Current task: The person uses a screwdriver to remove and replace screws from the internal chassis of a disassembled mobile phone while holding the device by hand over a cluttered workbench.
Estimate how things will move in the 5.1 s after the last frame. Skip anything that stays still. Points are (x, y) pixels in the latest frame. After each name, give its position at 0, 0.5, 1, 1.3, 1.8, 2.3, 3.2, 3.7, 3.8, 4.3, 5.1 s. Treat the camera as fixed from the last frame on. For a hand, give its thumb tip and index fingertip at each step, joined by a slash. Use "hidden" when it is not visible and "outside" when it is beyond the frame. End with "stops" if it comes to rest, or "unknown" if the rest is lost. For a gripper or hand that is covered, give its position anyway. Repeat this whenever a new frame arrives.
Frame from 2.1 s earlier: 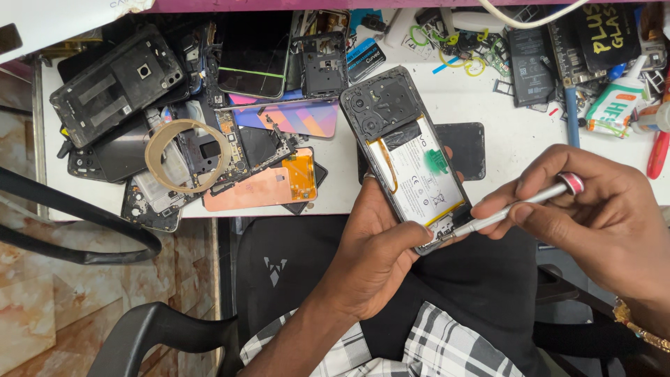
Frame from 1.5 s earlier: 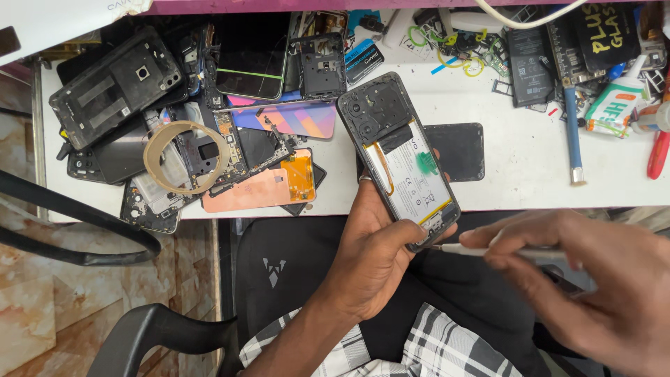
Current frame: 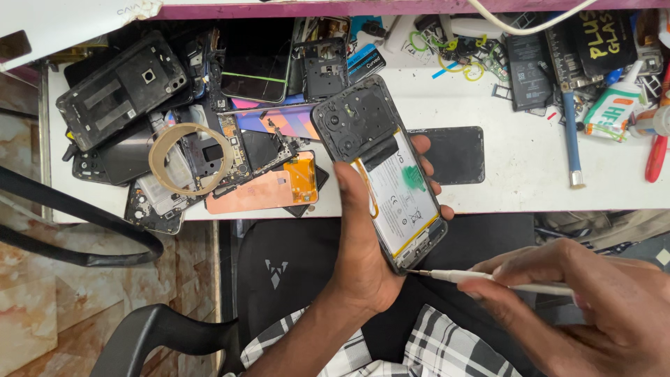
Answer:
opened phone with exposed battery: (380, 173) (373, 174) (376, 176) (387, 178) (386, 184) (383, 179) (387, 188) (375, 169) (380, 175) (386, 179) (379, 179)
silver screwdriver with pink cap: (502, 283) (493, 280) (493, 275) (502, 277) (486, 279) (465, 282) (474, 280) (468, 272) stops
left hand: (331, 173)/(415, 146) (311, 153)/(402, 144) (315, 154)/(408, 147) (329, 154)/(420, 150) (328, 157)/(417, 157) (336, 146)/(413, 162) (343, 154)/(416, 168) (333, 141)/(398, 154) (341, 139)/(407, 156) (347, 145)/(411, 162) (334, 147)/(405, 163)
right hand: (478, 290)/(502, 282) (471, 299)/(487, 287) (489, 290)/(485, 288) (481, 281)/(501, 266) (458, 290)/(488, 281) (458, 304)/(445, 270) (466, 302)/(458, 267) (446, 292)/(445, 256) (448, 290)/(447, 259) (441, 278)/(459, 263) (456, 296)/(442, 261)

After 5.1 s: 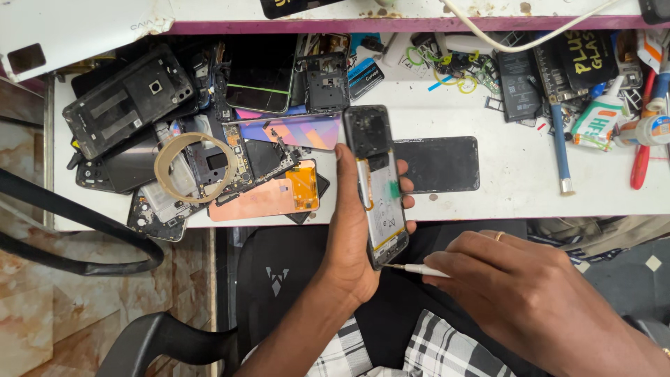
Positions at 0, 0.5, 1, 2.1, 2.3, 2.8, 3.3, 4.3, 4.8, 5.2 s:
opened phone with exposed battery: (377, 185) (379, 191) (375, 187) (343, 190) (358, 181) (377, 173) (380, 173) (379, 175) (416, 206) (434, 226)
silver screwdriver with pink cap: (461, 275) (469, 268) (496, 232) (488, 154) (502, 170) (496, 200) (498, 198) (496, 194) (531, 165) (541, 169)
left hand: (333, 154)/(402, 169) (332, 159)/(407, 169) (318, 161)/(409, 163) (293, 168)/(371, 163) (295, 160)/(385, 153) (306, 146)/(411, 141) (310, 150)/(415, 143) (309, 150)/(411, 145) (358, 169)/(448, 182) (378, 185)/(468, 208)
right hand: (454, 299)/(440, 265) (458, 288)/(447, 250) (486, 236)/(503, 218) (497, 155)/(507, 143) (523, 161)/(523, 148) (514, 193)/(504, 166) (512, 186)/(504, 163) (511, 179)/(500, 161) (554, 154)/(554, 141) (565, 158)/(564, 133)

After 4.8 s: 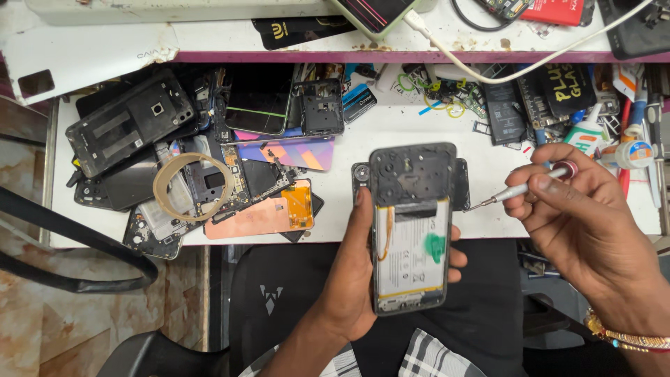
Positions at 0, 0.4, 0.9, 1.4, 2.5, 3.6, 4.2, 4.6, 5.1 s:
opened phone with exposed battery: (411, 228) (429, 248) (445, 270) (446, 277) (455, 281) (459, 283) (455, 280) (447, 278) (446, 281)
silver screwdriver with pink cap: (520, 190) (529, 193) (537, 203) (542, 205) (537, 205) (526, 211) (536, 210) (534, 245) (537, 255)
left hand: (355, 193)/(441, 205) (374, 208)/(461, 230) (387, 222)/(473, 256) (386, 225)/(476, 262) (403, 234)/(489, 257) (422, 244)/(490, 267) (415, 242)/(484, 251) (405, 238)/(471, 256) (418, 238)/(468, 272)
right hand: (541, 179)/(541, 167) (551, 183)/(549, 159) (562, 190)/(564, 176) (565, 192)/(565, 176) (559, 193)/(559, 181) (552, 200)/(556, 187) (553, 206)/(571, 182) (544, 259)/(542, 253) (508, 265)/(505, 250)

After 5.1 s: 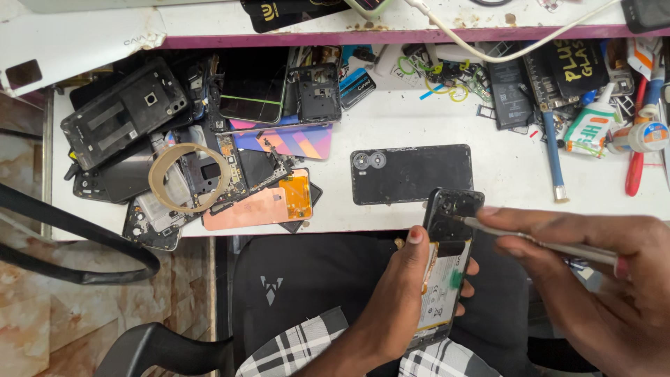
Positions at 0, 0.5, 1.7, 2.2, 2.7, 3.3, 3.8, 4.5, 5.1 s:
opened phone with exposed battery: (442, 270) (438, 267) (358, 213) (356, 213) (357, 197) (358, 196) (363, 184) (371, 188) (366, 191)
silver screwdriver with pink cap: (534, 242) (531, 237) (463, 178) (466, 175) (481, 212) (480, 211) (489, 206) (498, 214) (499, 214)
left hand: (412, 227)/(465, 260) (410, 225)/(461, 258) (318, 185)/(375, 184) (316, 183)/(373, 180) (292, 170)/(377, 155) (295, 170)/(378, 153) (402, 238)/(390, 179) (417, 246)/(401, 190) (411, 237)/(391, 184)
right hand: (504, 253)/(502, 237) (502, 236)/(561, 215) (467, 174)/(468, 171) (479, 169)/(481, 166) (502, 193)/(494, 185) (495, 195)/(491, 188) (496, 192)/(493, 187) (506, 198)/(507, 190) (513, 193)/(510, 193)

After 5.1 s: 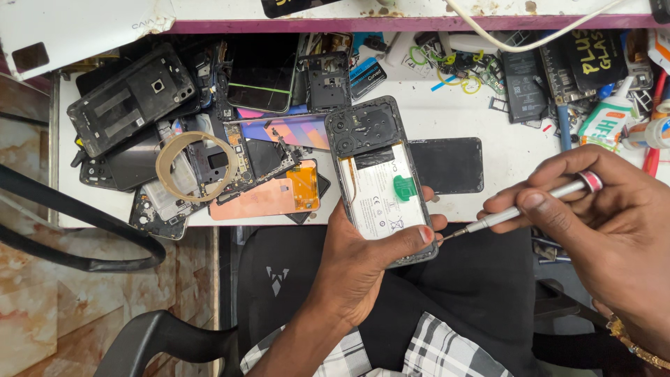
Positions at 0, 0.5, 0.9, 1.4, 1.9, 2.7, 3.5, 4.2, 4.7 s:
silver screwdriver with pink cap: (518, 212) (518, 208) (519, 211) (521, 223) (514, 229) (508, 232) (532, 222) (532, 215) (523, 211)
left hand: (427, 232)/(407, 177) (423, 228)/(406, 180) (420, 228)/(403, 180) (418, 226)/(398, 175) (415, 227)/(395, 180) (420, 232)/(398, 182) (425, 240)/(409, 182) (429, 241)/(411, 182) (431, 247)/(414, 188)
right hand: (535, 190)/(531, 190) (533, 191)/(531, 189) (533, 200)/(537, 189) (516, 223)/(540, 197) (508, 236)/(523, 202) (505, 247)/(514, 207) (526, 223)/(552, 194) (533, 215)/(560, 181) (516, 205)/(538, 170)

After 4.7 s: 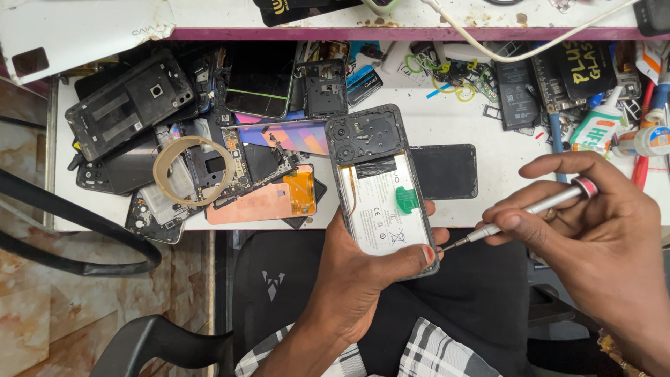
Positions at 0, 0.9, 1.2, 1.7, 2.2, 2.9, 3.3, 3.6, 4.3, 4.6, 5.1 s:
opened phone with exposed battery: (382, 194) (365, 188) (371, 195) (381, 175) (380, 177) (379, 175) (375, 175) (375, 175) (371, 170) stops
silver screwdriver with pink cap: (517, 218) (522, 246) (526, 233) (518, 205) (513, 206) (513, 204) (514, 211) (521, 221) (529, 235) (526, 241) (515, 262)
left hand: (427, 253)/(411, 195) (412, 238)/(389, 185) (413, 236)/(392, 182) (413, 226)/(395, 177) (411, 226)/(394, 181) (415, 227)/(395, 181) (416, 231)/(397, 183) (417, 234)/(397, 186) (415, 229)/(391, 182) (415, 227)/(388, 185) (413, 229)/(386, 185)
right hand: (511, 212)/(532, 177) (499, 253)/(493, 225) (516, 228)/(561, 191) (528, 199)/(536, 164) (520, 199)/(526, 165) (517, 200)/(526, 164) (514, 205)/(537, 170) (513, 230)/(551, 176) (510, 234)/(570, 185) (491, 249)/(495, 225) (490, 269)/(541, 225)

